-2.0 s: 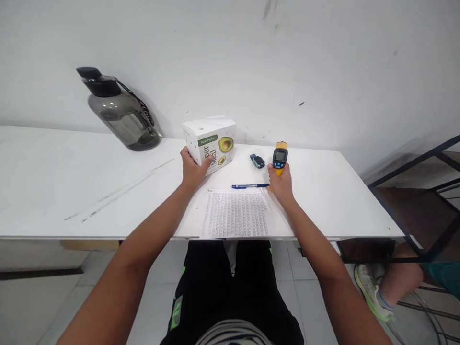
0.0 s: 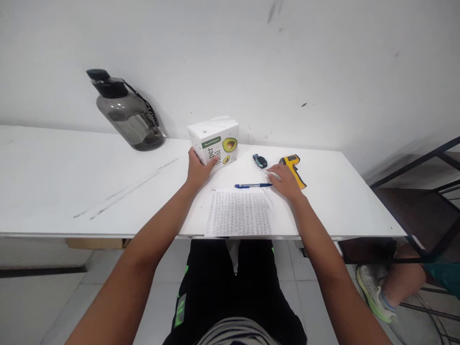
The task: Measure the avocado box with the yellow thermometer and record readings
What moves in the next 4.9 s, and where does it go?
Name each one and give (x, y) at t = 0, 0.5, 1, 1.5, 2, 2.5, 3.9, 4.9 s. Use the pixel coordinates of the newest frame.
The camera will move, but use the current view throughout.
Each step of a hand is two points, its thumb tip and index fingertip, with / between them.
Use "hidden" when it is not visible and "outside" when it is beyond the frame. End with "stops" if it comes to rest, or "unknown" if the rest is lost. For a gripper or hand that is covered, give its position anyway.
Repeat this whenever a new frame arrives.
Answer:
blue ballpoint pen: (254, 185) (254, 185) (254, 185) (264, 162) (299, 144) (298, 144) (295, 144) (287, 147)
left hand: (218, 159)/(201, 148) (218, 159)/(201, 148) (217, 159)/(201, 146) (217, 159)/(200, 146) (217, 159)/(201, 146) (216, 159)/(200, 146) (217, 159)/(200, 146) (216, 159)/(192, 141)
right hand: (270, 174)/(266, 172) (269, 182)/(263, 180) (267, 185)/(265, 185) (276, 167)/(274, 165) (291, 156)/(290, 159) (290, 156)/(291, 160) (287, 158)/(288, 161) (283, 163)/(285, 165)

